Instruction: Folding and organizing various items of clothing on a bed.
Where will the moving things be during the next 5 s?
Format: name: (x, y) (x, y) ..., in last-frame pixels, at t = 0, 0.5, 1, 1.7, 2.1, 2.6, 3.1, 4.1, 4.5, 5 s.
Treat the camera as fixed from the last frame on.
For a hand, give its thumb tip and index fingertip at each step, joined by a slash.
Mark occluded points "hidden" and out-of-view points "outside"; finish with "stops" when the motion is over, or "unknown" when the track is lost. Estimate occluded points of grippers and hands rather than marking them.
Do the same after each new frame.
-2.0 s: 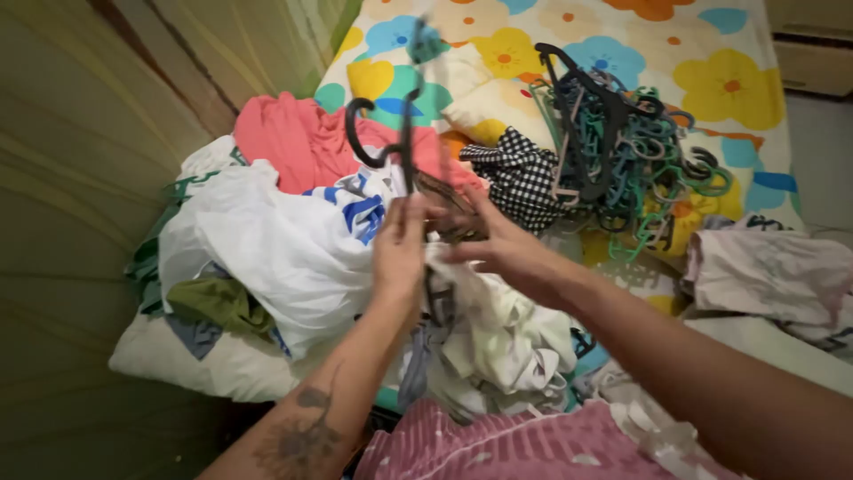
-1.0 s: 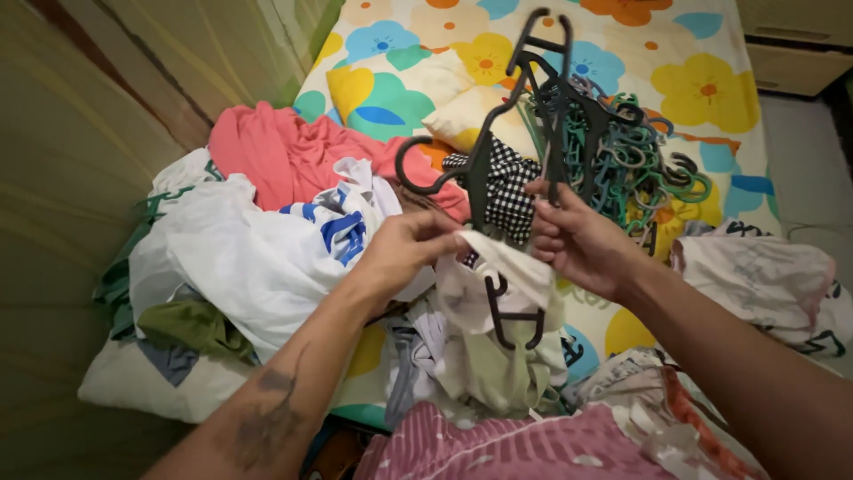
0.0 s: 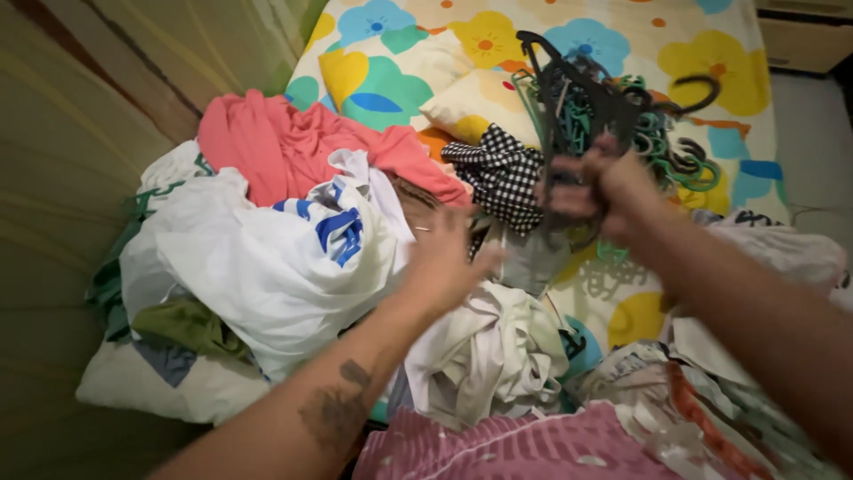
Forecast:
black plastic hanger: (586, 133) (546, 101) stops
white shirt with blue print: (260, 260) (239, 280) (168, 258) (229, 222) stops
white sleeveless undershirt: (384, 200) (384, 200) (384, 200) (474, 256) (553, 259) (479, 281) (448, 292) (397, 250) (425, 256) (488, 303)
black plastic hanger: hidden (384, 307) (384, 307) (448, 158) (528, 175) (417, 205) (391, 217) (649, 209) (582, 131) (582, 131)
left hand: (507, 256)/(468, 206) (286, 266)/(263, 259) (233, 226)/(151, 224) (434, 134)/(443, 145) (468, 161)/(406, 120) (402, 191)/(378, 188) (342, 234)/(333, 231) (347, 166)/(350, 169) (430, 174)/(427, 159) (414, 237)/(433, 259)
right hand: (588, 151)/(591, 145) (451, 278)/(446, 265) (413, 281)/(402, 269) (507, 235)/(528, 209) (554, 179)/(551, 162) (570, 174)/(569, 153) (569, 203)/(568, 206) (687, 232)/(668, 246) (476, 249)/(496, 211) (550, 231)/(527, 238)

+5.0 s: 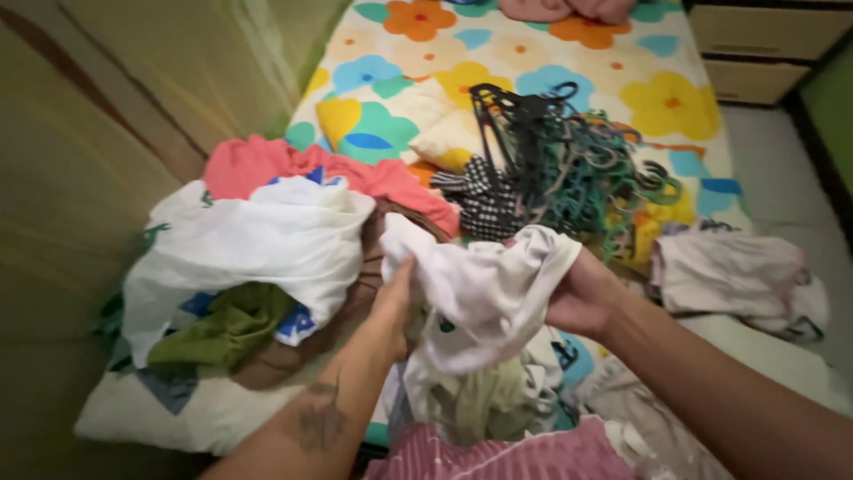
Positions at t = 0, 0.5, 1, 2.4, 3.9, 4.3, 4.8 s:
white sleeveless undershirt: (480, 293) (500, 257) (652, 326) (618, 239) (675, 187) (650, 203) (679, 204)
left hand: (411, 257)/(430, 278) (487, 207)/(506, 207) (638, 198)/(662, 207) (648, 138)/(676, 139) (507, 67)/(493, 64) (467, 90)/(459, 71) (769, 67)/(775, 50)
right hand: (530, 236)/(511, 243) (591, 320)/(566, 282) (751, 222)/(726, 195) (742, 192)/(720, 167) outside outside (797, 109)/(786, 36)

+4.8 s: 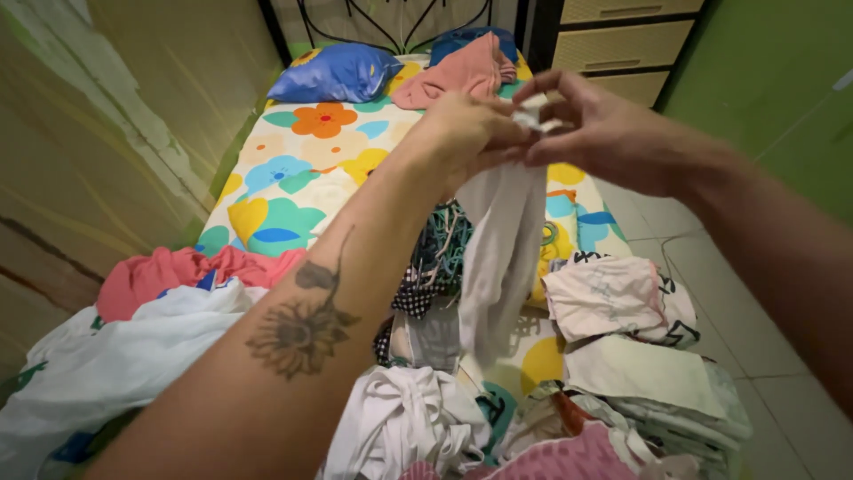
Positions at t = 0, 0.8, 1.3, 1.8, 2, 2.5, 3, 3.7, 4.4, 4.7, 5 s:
white sleeveless undershirt: (504, 240) (574, 205) (601, 414) (580, 471) (577, 458) (611, 427) (767, 311) (680, 378) (670, 376) (722, 371) (666, 413)
left hand: (525, 130)/(530, 117) (504, 127)/(489, 115) (525, 458)/(542, 455) (537, 441)/(513, 419) (536, 440)/(510, 435) (565, 353)/(551, 342) (679, 273)/(682, 259) (618, 365)/(586, 351) (627, 357)/(627, 363) (748, 328)/(748, 324) (652, 356)/(644, 363)
right hand: (537, 159)/(518, 109) (699, 125)/(696, 111) outside (635, 455)/(634, 462) (620, 453)/(619, 461) (676, 391)/(656, 362) (848, 356)/(833, 312) (675, 404)/(662, 399) (687, 398)/(660, 400) (746, 391)/(716, 382) (715, 460)/(683, 440)

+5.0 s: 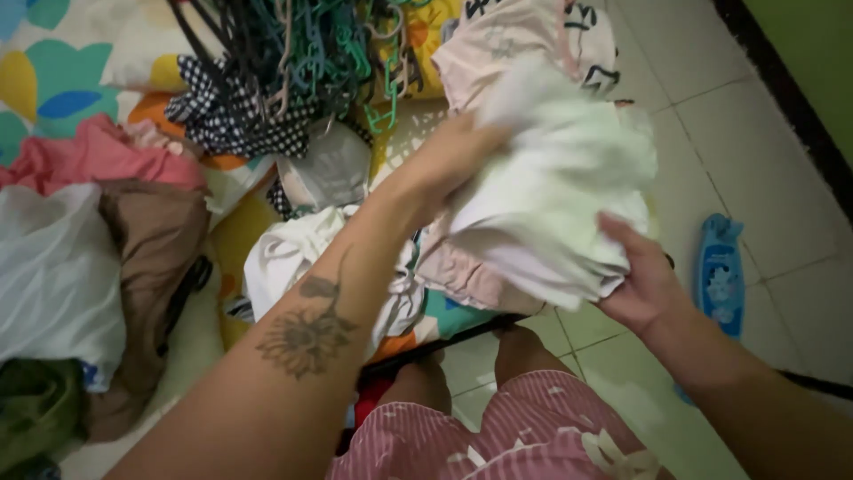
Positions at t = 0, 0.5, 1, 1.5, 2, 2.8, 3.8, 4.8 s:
white tank top: (296, 256) (296, 256) (298, 317) (249, 307) (204, 272) (114, 283) outside outside
white sleeveless undershirt: (553, 187) (422, 285) (225, 433) stops
left hand: (524, 125)/(523, 134) (343, 273)/(289, 270) (318, 281)/(309, 285) (246, 325)/(246, 320) (155, 296)/(165, 286) (57, 323)/(110, 302) outside unknown
right hand: (604, 218)/(577, 203) (537, 246)/(568, 193) (383, 297)/(379, 265) (275, 292)/(288, 274) (282, 241)/(264, 248) (96, 117)/(69, 113) outside unknown

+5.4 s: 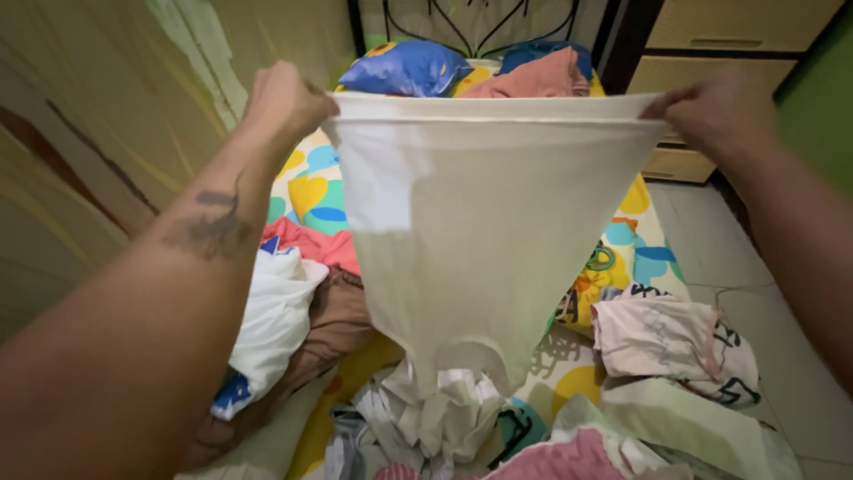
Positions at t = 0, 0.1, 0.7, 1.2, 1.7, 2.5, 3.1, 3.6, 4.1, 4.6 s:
white tank top: (473, 227) (467, 250) (516, 330) (580, 225) (524, 288) (499, 243) (508, 199) (518, 182) (563, 225) (640, 326)
left hand: (330, 104)/(320, 97) (312, 158)/(312, 153) (334, 304)/(409, 343) (469, 273)/(469, 281) (409, 245)/(412, 243) (388, 170)/(399, 180) (377, 132)/(367, 141) (372, 128)/(374, 122) (558, 182)/(525, 100) (680, 250)/(695, 249)
right hand: (676, 114)/(656, 105) (654, 153)/(650, 151) (594, 276)/(552, 306) (623, 151)/(588, 156) (636, 230)/(611, 239) (653, 171)/(634, 175) (682, 126)/(671, 120) (697, 127)/(692, 98) (600, 147)/(588, 87) (649, 324)/(630, 315)

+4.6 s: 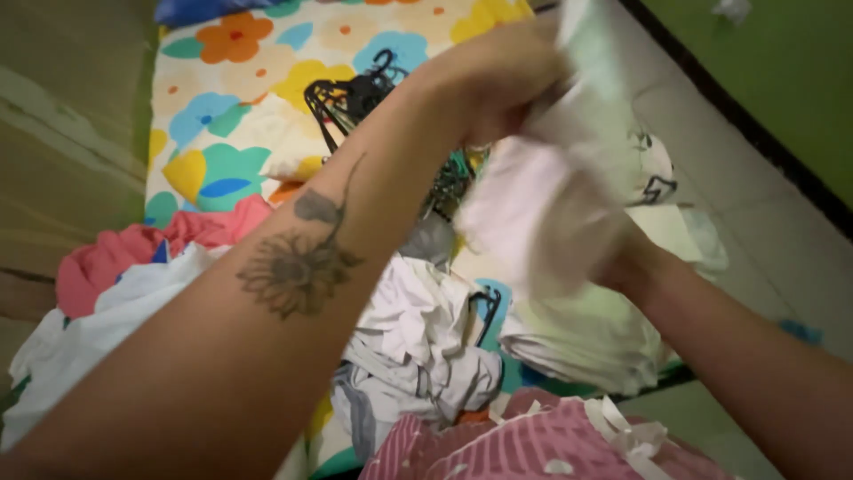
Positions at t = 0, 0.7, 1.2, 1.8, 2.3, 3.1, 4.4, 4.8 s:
white tank top: (553, 187) (600, 279) (591, 307) stops
white undershirt with small pink mark: (413, 320) (413, 320) (431, 305) (421, 246) (478, 95) (451, 164) (435, 143) (439, 167)
left hand: (572, 85)/(588, 77) (547, 306)/(513, 278) (479, 326)/(458, 325) (402, 204)/(395, 186) (291, 152)/(295, 154) (211, 144)/(274, 136) (276, 138)/(276, 137) (288, 172)/(286, 170)
right hand: (565, 177)/(547, 173) (632, 310)/(655, 266) (565, 305)/(551, 281) (429, 165)/(411, 160) outside (675, 105)/(648, 113) outside (537, 60)/(524, 43)

